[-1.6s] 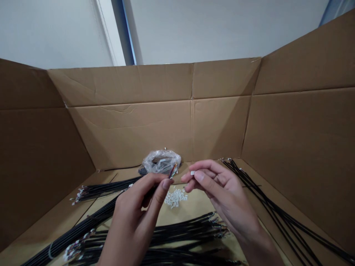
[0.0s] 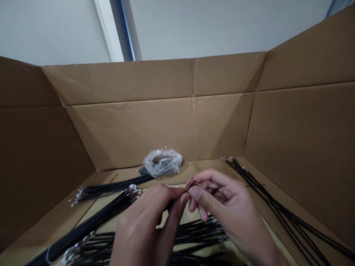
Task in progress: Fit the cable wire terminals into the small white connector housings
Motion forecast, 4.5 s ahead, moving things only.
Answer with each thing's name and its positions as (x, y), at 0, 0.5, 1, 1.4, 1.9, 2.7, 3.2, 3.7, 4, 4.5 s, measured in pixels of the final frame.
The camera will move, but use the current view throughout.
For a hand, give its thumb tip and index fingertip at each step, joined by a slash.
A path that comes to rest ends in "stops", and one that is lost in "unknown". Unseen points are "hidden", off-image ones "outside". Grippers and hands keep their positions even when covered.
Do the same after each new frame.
black cable with colored wire ends: (183, 192) (183, 193) (177, 195) (182, 189) (180, 188) (177, 192) (180, 194) (180, 186) stops
left hand: (182, 197)/(186, 206) (183, 197)/(187, 203) (182, 195)/(188, 199) (180, 192)/(187, 201) (178, 191)/(185, 202) (179, 195)/(188, 194) (183, 196)/(190, 212) (179, 189)/(186, 193) stops
right hand: (179, 197)/(187, 190) (186, 185)/(188, 192) (186, 181)/(189, 187) (186, 180)/(188, 187) (181, 188)/(187, 188) (182, 189)/(186, 185) (183, 186)/(184, 185) (187, 184)/(187, 189) (187, 182)/(186, 190) (191, 179)/(191, 184)

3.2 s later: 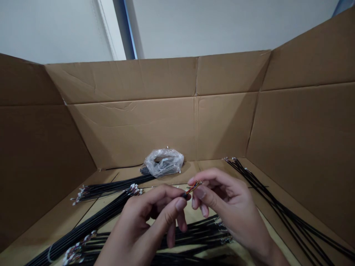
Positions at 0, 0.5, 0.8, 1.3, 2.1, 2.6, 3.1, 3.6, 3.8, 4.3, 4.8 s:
black cable with colored wire ends: (185, 196) (184, 187) (185, 187) (185, 186) (184, 184) (186, 185) (188, 185) (184, 191) (183, 193) (172, 207) (176, 197)
left hand: (188, 197)/(195, 215) (183, 191)/(190, 195) (183, 194)/(189, 196) (184, 192)/(191, 197) (182, 188)/(188, 193) (183, 190)/(190, 192) (185, 190)/(191, 196) (190, 188)/(194, 174) (186, 186)/(195, 181) (186, 185)/(195, 187) (192, 193)/(198, 204)
right hand: (187, 187)/(188, 186) (191, 186)/(191, 191) (191, 184)/(190, 192) (195, 180)/(196, 185) (191, 181)/(193, 181) (191, 179)/(191, 187) (197, 174)/(200, 178) (197, 177)/(201, 178) (192, 183)/(198, 180) (196, 177)/(197, 178) (194, 179)/(195, 179)

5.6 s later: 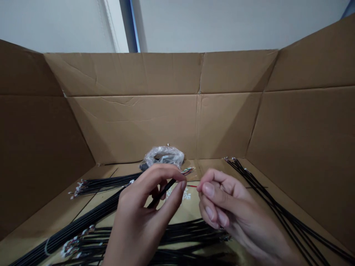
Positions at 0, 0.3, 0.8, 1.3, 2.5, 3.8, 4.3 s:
black cable with colored wire ends: (165, 189) (165, 189) (165, 189) (167, 191) (169, 191) (187, 173) (188, 172)
small white connector housing: hidden (206, 194) (204, 184) (202, 185) (199, 184) stops
left hand: (177, 183)/(185, 187) (179, 183)/(187, 186) (182, 180)/(188, 185) (185, 184)/(191, 193) (185, 185)/(188, 193) (181, 181)/(191, 188) (181, 183)/(190, 188)
right hand: (199, 182)/(204, 197) (202, 183)/(199, 192) (203, 179)/(202, 184) (202, 177)/(200, 180) (201, 178)/(202, 185) (197, 179)/(199, 187) (198, 180)/(200, 189)

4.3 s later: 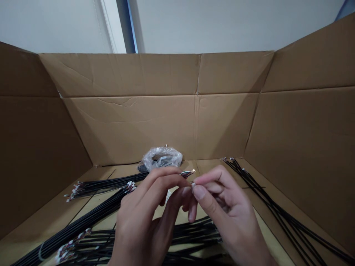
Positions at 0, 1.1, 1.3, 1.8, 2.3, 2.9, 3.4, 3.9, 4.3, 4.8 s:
black cable with colored wire ends: (184, 174) (187, 174) (188, 174) (192, 174) (185, 172) (190, 174) (187, 174) (180, 189) (181, 190) (184, 187)
small white connector housing: (194, 185) (198, 192) (199, 192) (196, 182) (173, 165) (181, 168) (177, 169) (170, 165) (170, 166) (175, 166)
left hand: (177, 185)/(186, 190) (177, 179)/(186, 183) (177, 178)/(187, 182) (185, 176)/(191, 183) (182, 169)/(180, 175) (187, 172)/(184, 179) (187, 172)/(181, 180) (187, 170)/(181, 180) (186, 171)/(179, 181) (191, 172)/(184, 180)
right hand: (194, 182)/(196, 191) (197, 194)/(207, 193) (203, 186)/(207, 188) (194, 174)/(194, 181) (194, 173)/(191, 183) (190, 176)/(189, 182) (190, 177)/(188, 184) (191, 177)/(189, 185) (190, 179)/(191, 185) (193, 174)/(196, 177)

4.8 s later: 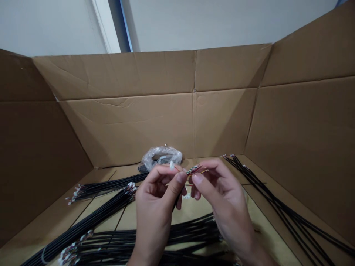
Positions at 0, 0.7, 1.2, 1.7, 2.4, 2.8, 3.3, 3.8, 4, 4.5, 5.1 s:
black cable with colored wire ends: (181, 186) (188, 173) (171, 193) (175, 190) (196, 174) (187, 179) (167, 198) (175, 195) (178, 187) (177, 188) (181, 193)
small white connector housing: (172, 165) (175, 167) (187, 173) (201, 181) (190, 174) (195, 169) (195, 170) (200, 165) (200, 167) (199, 165) (207, 172)
left hand: (188, 170)/(181, 179) (187, 171)/(183, 179) (181, 175)/(185, 178) (185, 177)/(191, 177) (187, 174)/(192, 179) (184, 180)/(185, 177) (178, 179)/(189, 182) (189, 181)/(198, 186) (190, 178)/(197, 181) (189, 177)/(196, 186) (197, 182)/(204, 188)
right hand: (191, 173)/(194, 175) (201, 171)/(203, 174) (203, 176)/(199, 179) (205, 172)/(204, 177) (200, 174)/(202, 182) (206, 167)/(205, 173) (203, 176)/(201, 182) (204, 176)/(201, 186) (200, 177)/(200, 186) (204, 173)/(203, 173) (205, 167)/(203, 179)

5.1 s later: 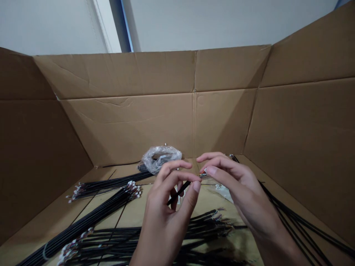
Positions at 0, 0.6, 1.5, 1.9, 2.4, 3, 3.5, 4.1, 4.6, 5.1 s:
black cable with colored wire ends: (181, 190) (183, 185) (176, 182) (175, 181) (173, 181) (173, 181) (173, 181) (173, 181) (172, 180) (170, 178)
small white connector housing: (206, 170) (203, 170) (198, 170) (196, 172) (195, 172) (195, 172) (195, 172) (195, 173) (194, 172) (193, 171)
left hand: (196, 179)/(203, 186) (194, 180)/(200, 185) (187, 176)/(192, 181) (185, 176)/(190, 182) (184, 176)/(189, 181) (184, 176)/(188, 181) (183, 176)/(188, 182) (182, 176)/(187, 182) (182, 175)/(189, 182) (183, 173)/(188, 179)
right hand: (204, 165)/(202, 177) (201, 169)/(198, 178) (195, 167)/(193, 170) (194, 167)/(193, 169) (193, 168)/(192, 169) (193, 167)/(192, 169) (192, 167)/(192, 170) (194, 168)/(193, 171) (194, 168)/(191, 170) (193, 167)/(198, 170)

